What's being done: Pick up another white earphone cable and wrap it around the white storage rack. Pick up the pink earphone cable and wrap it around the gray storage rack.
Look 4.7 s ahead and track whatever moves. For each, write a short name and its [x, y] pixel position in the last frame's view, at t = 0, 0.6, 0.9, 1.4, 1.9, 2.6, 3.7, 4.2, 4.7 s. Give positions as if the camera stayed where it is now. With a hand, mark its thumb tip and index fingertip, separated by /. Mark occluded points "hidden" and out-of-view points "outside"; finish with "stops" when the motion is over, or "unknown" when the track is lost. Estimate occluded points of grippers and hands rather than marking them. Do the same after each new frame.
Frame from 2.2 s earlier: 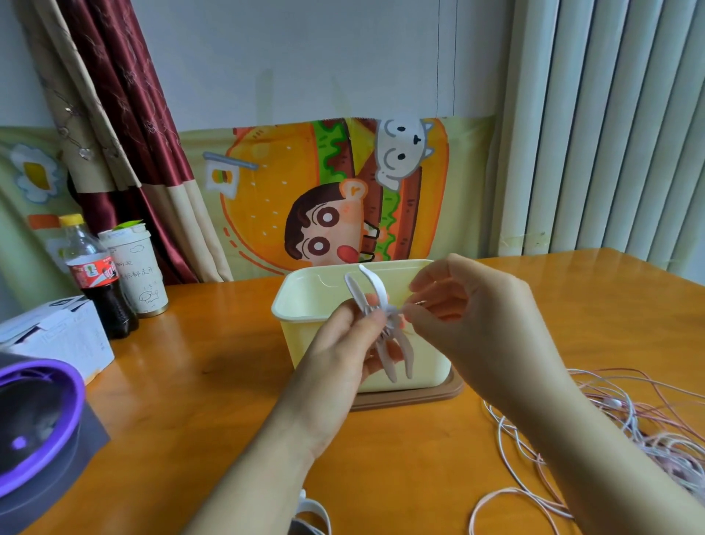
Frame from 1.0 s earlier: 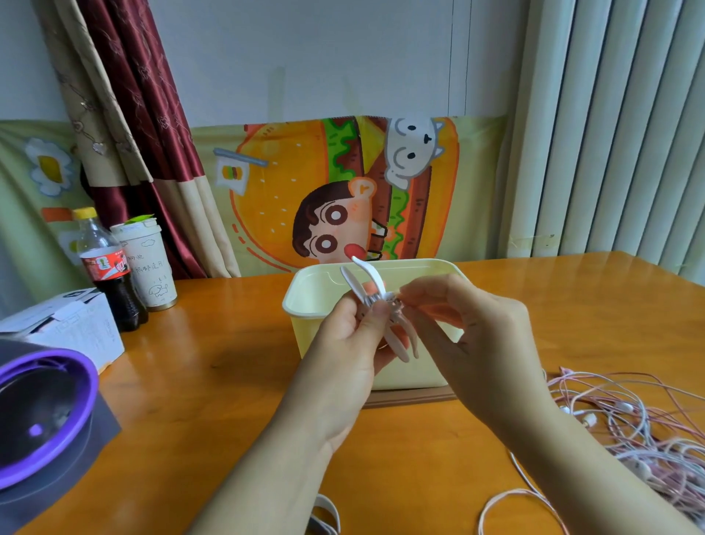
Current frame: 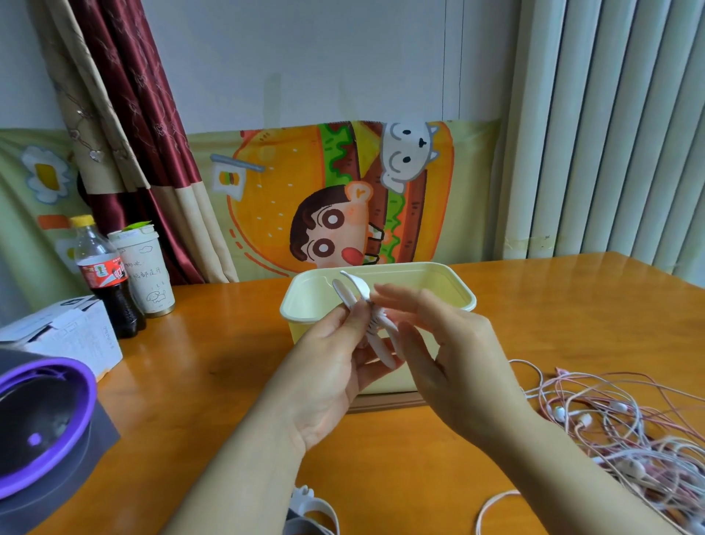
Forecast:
white cable winder wrapped with earphones: [369, 315] [401, 266] hidden hidden hidden hidden hidden hidden hidden
pinkish-white earphone cable: [498, 496] [498, 496] [498, 496] [498, 496] outside [509, 271] [462, 249] [462, 350] [411, 290]
left hand: [365, 300]/[396, 291] [359, 306]/[345, 283] [365, 317]/[355, 290] [435, 368]/[445, 357] [540, 513]/[532, 525] [378, 252]/[381, 239] [398, 230]/[415, 285] [383, 305]/[415, 332] [291, 314]/[297, 351]
right hand: [393, 315]/[370, 283] [419, 262]/[424, 270] [427, 260]/[433, 282] [514, 445]/[496, 439] outside [599, 289]/[586, 316] [464, 179]/[435, 248] [525, 187]/[499, 229] [657, 186]/[594, 197]

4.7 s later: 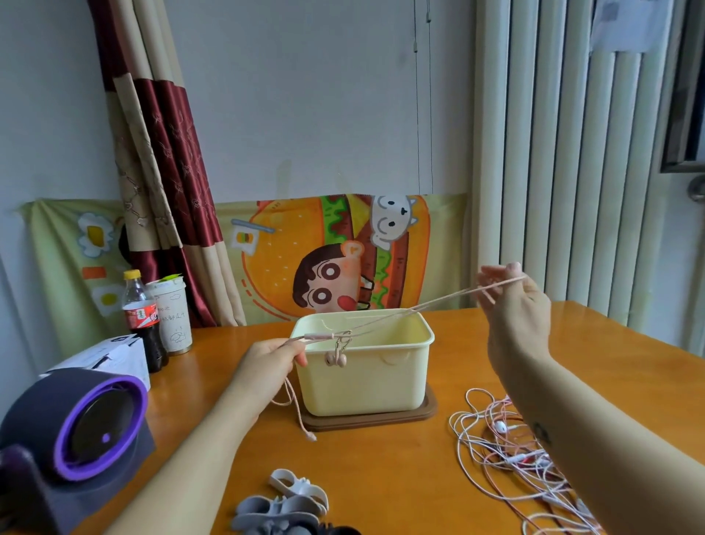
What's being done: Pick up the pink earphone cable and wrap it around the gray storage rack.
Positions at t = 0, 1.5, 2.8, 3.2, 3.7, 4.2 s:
pinkish-white earphone cable: [369, 322] [359, 379] [365, 377] [361, 374] [367, 380] [364, 391]
left hand: [299, 342]/[302, 367] [369, 359]/[372, 332] [380, 375]/[378, 338] [381, 381]/[356, 318] [367, 363]/[357, 331] [366, 366]/[356, 330]
right hand: [514, 263]/[481, 269] [369, 363]/[377, 382] [382, 370]/[381, 385] [384, 378]/[386, 391] [387, 395]/[388, 404] [426, 367]/[397, 349]

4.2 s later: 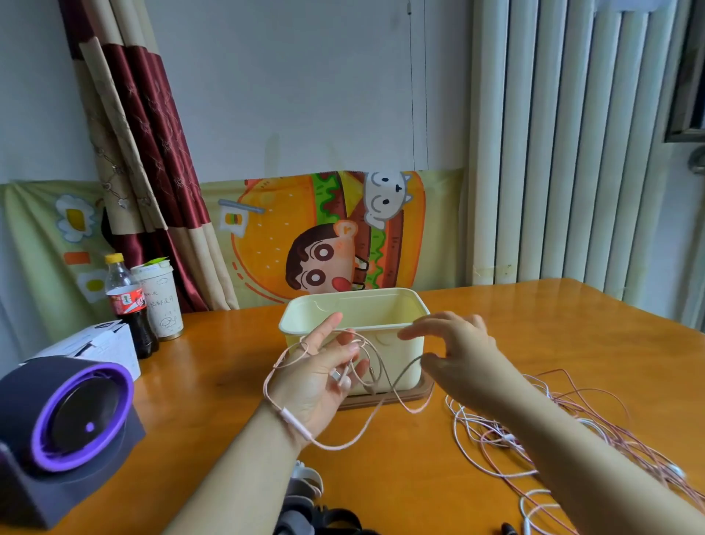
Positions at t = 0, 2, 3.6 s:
pinkish-white earphone cable: [358, 373] [367, 361] [353, 365]
left hand: [359, 347]/[348, 310] [384, 368]/[376, 311] [341, 339]/[381, 327]
right hand: [422, 347]/[392, 328] [390, 325]/[386, 343] [361, 369]/[359, 368]

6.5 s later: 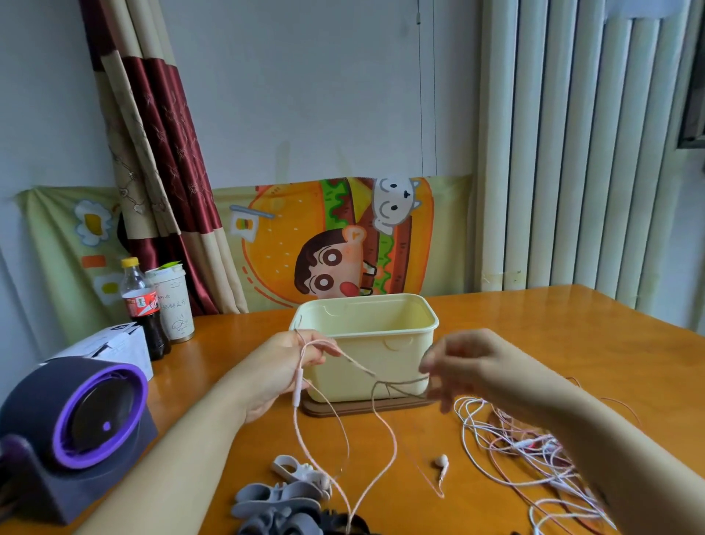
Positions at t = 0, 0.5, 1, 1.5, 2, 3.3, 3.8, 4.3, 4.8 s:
pinkish-white earphone cable: [363, 373] [354, 366] [404, 283] [358, 311] [326, 305] [356, 317] [387, 252] [382, 363] [401, 398]
white cable winder: [301, 473] [301, 473] [301, 473] [301, 473] [301, 473] [301, 473] [307, 479] [325, 474] [321, 457]
left hand: [322, 354]/[343, 355] [349, 328]/[372, 326] [335, 399]/[330, 350] [383, 321]/[371, 290] [263, 301]/[267, 309] [304, 343]/[323, 355] [283, 467]/[312, 452] [310, 474]/[321, 454] [322, 462]/[322, 441]
right hand: [415, 370]/[417, 379] [326, 371]/[330, 376] [444, 256]/[426, 267] [364, 274]/[354, 292] [466, 322]/[463, 341] [407, 284]/[397, 306] [425, 261]/[402, 275] [379, 332]/[372, 350] [409, 359]/[395, 370]

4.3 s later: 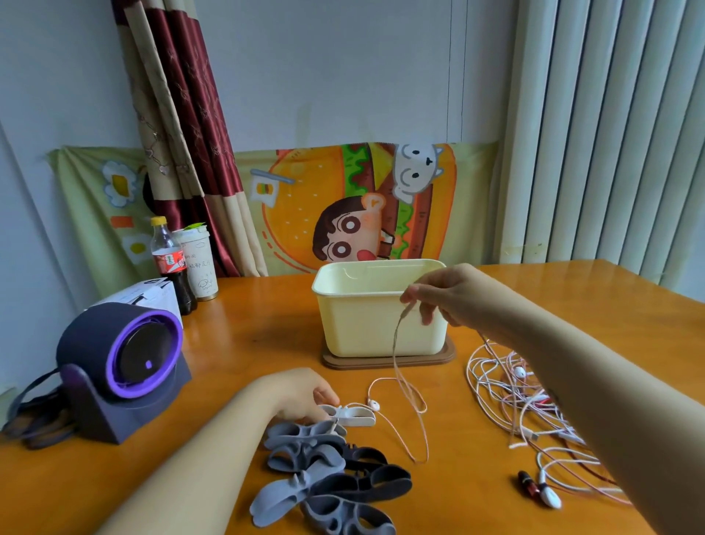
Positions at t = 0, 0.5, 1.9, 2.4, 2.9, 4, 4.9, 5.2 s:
pinkish-white earphone cable: [405, 314] [420, 350] [383, 206] [384, 197] [396, 205] [388, 359] [382, 355] [382, 353]
white cable winder: [346, 415] [343, 400] [383, 225] [383, 245] [384, 300] [382, 327] [386, 317] [388, 310]
gray cable winder: [303, 432] [303, 432] [303, 432] [321, 417] [372, 393] [368, 410] [341, 404] [336, 401]
left hand: [331, 415]/[341, 400] [343, 405]/[342, 388] [386, 227]/[402, 215] [392, 251]/[406, 238] [392, 302]/[401, 288] [385, 320]/[392, 312] [391, 314]/[399, 307] [395, 308]/[403, 301]
right hand: [403, 285]/[396, 302] [429, 314]/[415, 325] [394, 163]/[384, 161] [395, 110]/[387, 107] [423, 87]/[416, 87] [389, 397]/[397, 397] [363, 406]/[361, 406] [353, 395]/[364, 382]

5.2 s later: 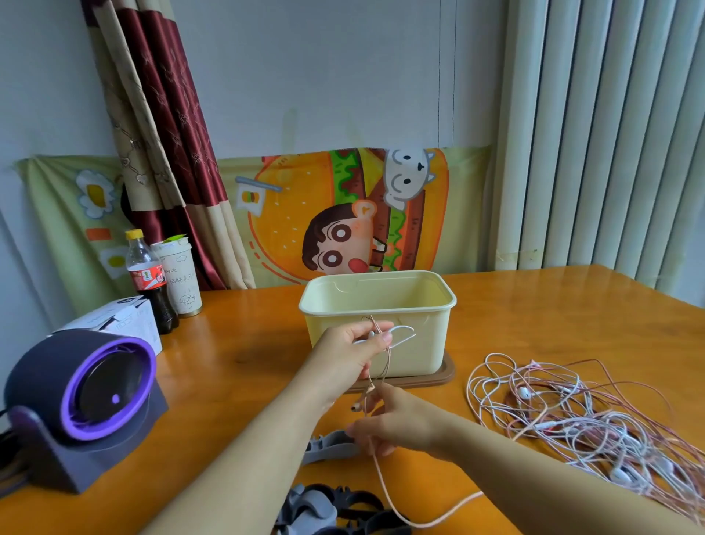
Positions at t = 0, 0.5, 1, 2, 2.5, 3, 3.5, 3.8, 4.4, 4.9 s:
pinkish-white earphone cable: [377, 381] [382, 354] [407, 359] [400, 294] [405, 302] [387, 295] [388, 296] [393, 371] [380, 334] [381, 347]
white cable winder: [382, 336] [367, 308] [391, 362] [415, 365] [418, 371] [424, 352] [398, 348] [365, 336] [367, 309] [372, 315]
left hand: [390, 331]/[398, 323] [371, 304]/[382, 294] [407, 361]/[406, 356] [426, 359]/[430, 353] [425, 363]/[431, 364] [434, 350]/[439, 342] [407, 347]/[411, 341] [365, 328]/[373, 327] [360, 304]/[368, 301] [366, 309]/[370, 302]
right hand: [345, 430]/[357, 412] [442, 392]/[438, 369] [374, 298]/[373, 332] [373, 234]/[406, 248] [388, 243]/[412, 264] [365, 225]/[392, 245] [390, 234]/[410, 259] [400, 288]/[404, 293] [368, 323]/[367, 322] [375, 331]/[374, 330]

